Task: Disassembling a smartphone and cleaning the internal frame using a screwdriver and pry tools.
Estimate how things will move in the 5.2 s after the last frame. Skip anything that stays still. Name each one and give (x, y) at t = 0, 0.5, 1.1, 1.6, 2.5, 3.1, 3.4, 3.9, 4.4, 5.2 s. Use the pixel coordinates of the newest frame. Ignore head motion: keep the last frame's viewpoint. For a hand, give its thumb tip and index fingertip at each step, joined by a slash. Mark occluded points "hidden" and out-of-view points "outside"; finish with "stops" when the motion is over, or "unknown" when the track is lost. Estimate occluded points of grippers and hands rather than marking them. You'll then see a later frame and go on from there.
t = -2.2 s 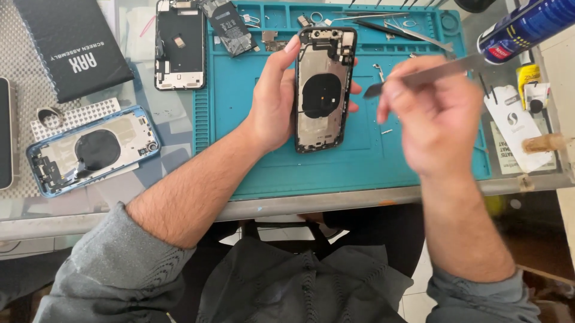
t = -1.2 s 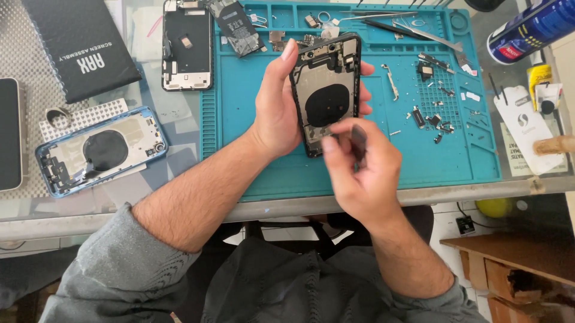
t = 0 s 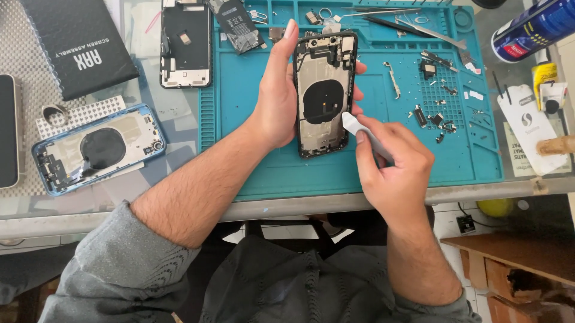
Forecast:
left hand: (293, 27)/(365, 72) (295, 27)/(365, 73) (298, 26)/(368, 72) (300, 27)/(369, 71) (300, 27)/(370, 72) (303, 32)/(368, 67) stops

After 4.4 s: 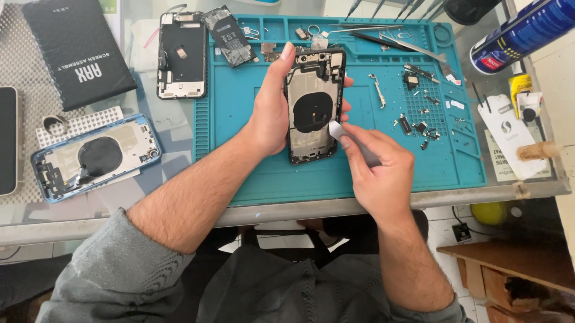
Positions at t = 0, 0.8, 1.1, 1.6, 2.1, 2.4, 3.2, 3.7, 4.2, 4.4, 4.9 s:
black phone frame: (314, 106) (315, 105) (315, 105) (315, 105) (314, 106) (310, 109) (308, 115) stops
wide flat metal pry tool: (356, 144) (357, 143) (356, 142) (358, 143) (356, 142) (353, 145) (352, 148) (354, 149) (351, 151) stops
left hand: (289, 47)/(350, 81) (291, 48)/(351, 83) (292, 49)/(353, 86) (292, 49)/(351, 82) (290, 44)/(349, 80) (282, 38)/(344, 83) (282, 38)/(344, 90) (281, 38)/(340, 95) (282, 39)/(341, 98) (284, 43)/(337, 100) (287, 43)/(336, 101)
right hand: (343, 138)/(343, 125) (345, 137)/(344, 124) (344, 136)/(343, 124) (346, 137)/(344, 125) (344, 136)/(344, 122) (342, 138)/(340, 126) (340, 144)/(336, 129) (342, 146)/(337, 136) (340, 148)/(334, 140) (337, 149)/(331, 140) (336, 150)/(330, 139)

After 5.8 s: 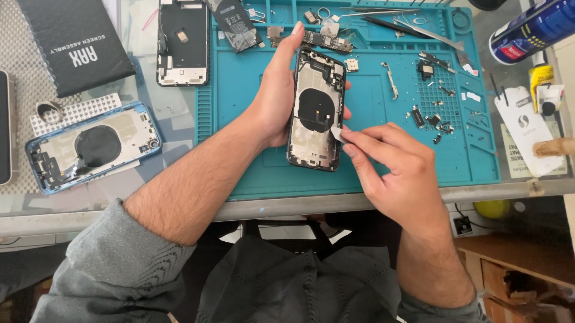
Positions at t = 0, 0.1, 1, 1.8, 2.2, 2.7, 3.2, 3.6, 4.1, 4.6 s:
black phone frame: (317, 109) (317, 110) (318, 91) (316, 88) (316, 93) (313, 89) (315, 88) stops
wide flat metal pry tool: (358, 146) (358, 146) (443, 103) (429, 23) (437, 22) (453, 18) stops
slim metal spudger: (430, 34) (430, 34) (430, 34) (432, 25) (433, 22) (477, 12) (331, 139) (328, 137) (327, 138) (326, 144)
left hand: (300, 27)/(350, 92) (300, 27)/(349, 91) (291, 31)/(356, 61) (285, 25)/(353, 49) (280, 34)/(358, 62) (274, 29)/(353, 64) (268, 33)/(353, 56) stops
right hand: (348, 145)/(342, 133) (347, 144)/(342, 133) (428, 93)/(427, 79) (425, 24)/(427, 28) (434, 25)/(433, 30) (480, 28)/(474, 14) (336, 146)/(333, 136) (332, 144)/(329, 134) (331, 146)/(328, 133) (333, 149)/(327, 137)

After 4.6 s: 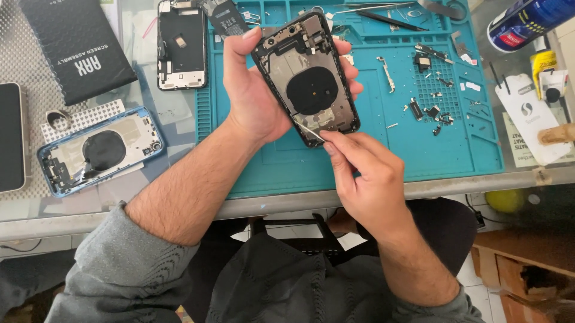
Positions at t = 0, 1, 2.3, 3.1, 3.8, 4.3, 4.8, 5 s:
black phone frame: (306, 80) (302, 74) stops
left hand: (258, 31)/(345, 49) (252, 35)/(335, 41) (236, 29)/(321, 29) (239, 30)/(323, 32) (244, 32)/(328, 35) (245, 32)/(327, 36) (244, 30)/(327, 37) (248, 30)/(332, 39)
right hand: (331, 144)/(323, 132) (322, 145)/(317, 130) stops

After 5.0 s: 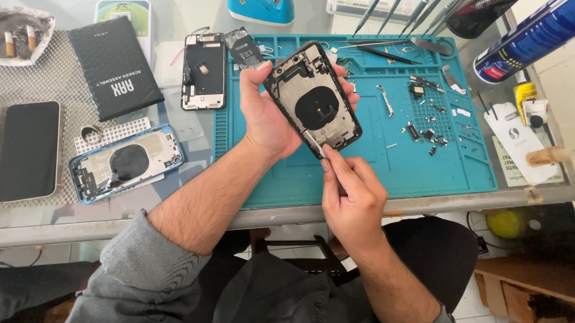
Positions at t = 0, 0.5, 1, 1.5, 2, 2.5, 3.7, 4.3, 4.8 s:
black phone frame: (313, 99) (314, 100) (319, 103) (342, 107) (332, 135) (314, 122) (297, 126) stops
slim metal spudger: (324, 155) (326, 159) (391, 125) (384, 85) (377, 95) (369, 105) (336, 135) stops
left hand: (269, 64)/(339, 72) (273, 65)/(341, 73) (281, 62)/(343, 66) (306, 83)/(347, 73) (333, 148)/(345, 130) (305, 130)/(317, 119) (291, 127)/(302, 98) (291, 125)/(302, 95) (290, 122)/(300, 97)
right hand: (327, 162)/(327, 147) (329, 162)/(327, 149) (330, 149)/(383, 142) (350, 148)/(376, 96) (362, 139)/(373, 123) (371, 110)/(361, 101) (339, 134)/(334, 135) stops

